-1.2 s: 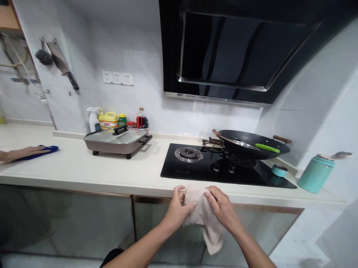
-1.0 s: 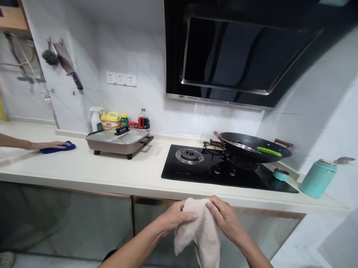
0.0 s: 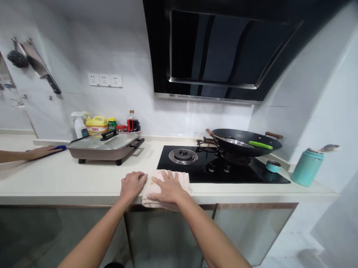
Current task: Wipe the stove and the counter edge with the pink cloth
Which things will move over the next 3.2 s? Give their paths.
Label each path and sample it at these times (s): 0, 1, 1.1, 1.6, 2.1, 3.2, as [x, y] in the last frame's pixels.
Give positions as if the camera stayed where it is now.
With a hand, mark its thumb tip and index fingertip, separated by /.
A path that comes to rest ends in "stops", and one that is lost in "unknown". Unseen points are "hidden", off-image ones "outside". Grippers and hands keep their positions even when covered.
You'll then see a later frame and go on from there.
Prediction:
pink cloth: [166, 189] [249, 186] [244, 186] [167, 192] [193, 191] [220, 190]
right hand: [148, 196]/[153, 178] [248, 179]/[248, 176] [241, 183]/[243, 178] [159, 206]/[158, 187] [193, 196]/[184, 190] [219, 193]/[216, 185]

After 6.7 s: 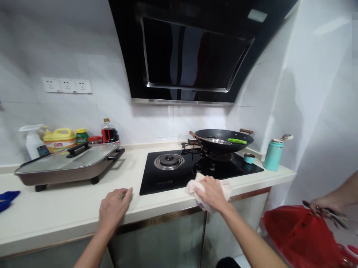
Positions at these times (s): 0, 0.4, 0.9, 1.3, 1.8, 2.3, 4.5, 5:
pink cloth: [207, 191] [209, 190] [161, 204] [191, 198] [211, 193] [163, 208] [108, 212] [130, 174]
left hand: [130, 190]/[129, 194] [133, 189]/[131, 194] [132, 190]/[130, 195] [131, 191]/[130, 197] [134, 191]/[133, 195] [163, 222]/[160, 198] [132, 195]/[125, 185] [141, 163]/[139, 163]
right hand: [196, 188]/[199, 185] [198, 191]/[200, 187] [161, 217]/[152, 202] [191, 205]/[183, 196] [208, 204]/[204, 190] [161, 223]/[152, 205] [201, 194]/[201, 185] unknown

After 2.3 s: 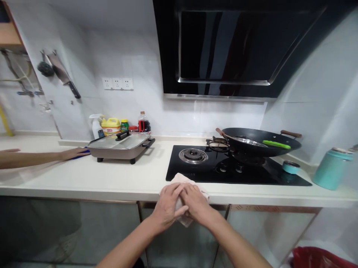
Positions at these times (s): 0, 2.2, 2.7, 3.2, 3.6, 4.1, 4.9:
pink cloth: [185, 195] [141, 187] [158, 160] [172, 154] [177, 170] [204, 173] [198, 150]
left hand: [185, 207]/[183, 186] [159, 177]/[154, 168] [167, 152]/[165, 152] [181, 149]/[179, 148] [189, 165]/[187, 161] [217, 170]/[218, 167] [206, 147]/[201, 146]
right hand: [182, 207]/[176, 190] [223, 192]/[224, 184] unknown

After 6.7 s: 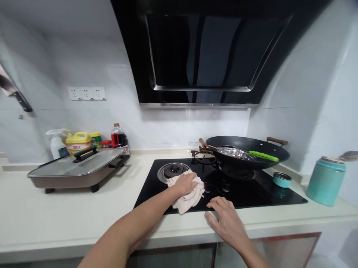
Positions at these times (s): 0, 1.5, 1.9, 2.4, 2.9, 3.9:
pink cloth: [187, 191] [198, 180] [188, 195] [151, 204] [133, 234] [141, 237]
left hand: [197, 183]/[197, 176] [207, 180]/[208, 176] [202, 192]/[201, 185] [166, 199]/[165, 188] [153, 229]/[154, 210] [108, 210]/[113, 208]
right hand: [209, 213]/[207, 210] [214, 207]/[212, 204] [213, 206]/[212, 206] [213, 208]/[213, 207] [213, 206]/[213, 206] [119, 255]/[130, 224]

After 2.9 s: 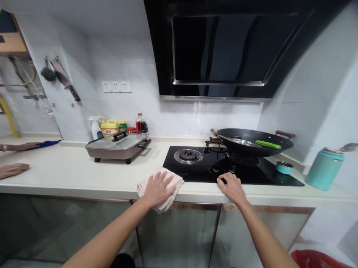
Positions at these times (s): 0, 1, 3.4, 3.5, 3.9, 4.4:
pink cloth: [161, 190] [166, 192] hidden hidden [220, 164] [206, 160]
left hand: [175, 188]/[174, 178] [142, 174]/[143, 174] [142, 177]/[141, 178] stops
right hand: [220, 179]/[219, 180] [154, 198]/[158, 184] unknown

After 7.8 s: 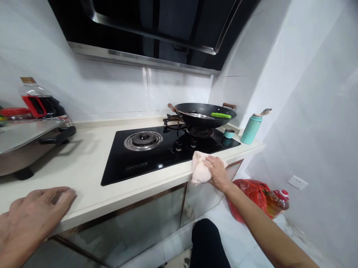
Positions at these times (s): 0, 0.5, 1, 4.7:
pink cloth: [204, 167] [186, 173] [95, 210] hidden
right hand: [204, 177]/[202, 162] [185, 182]/[182, 167] [93, 211]/[89, 196] [185, 164]/[186, 159]

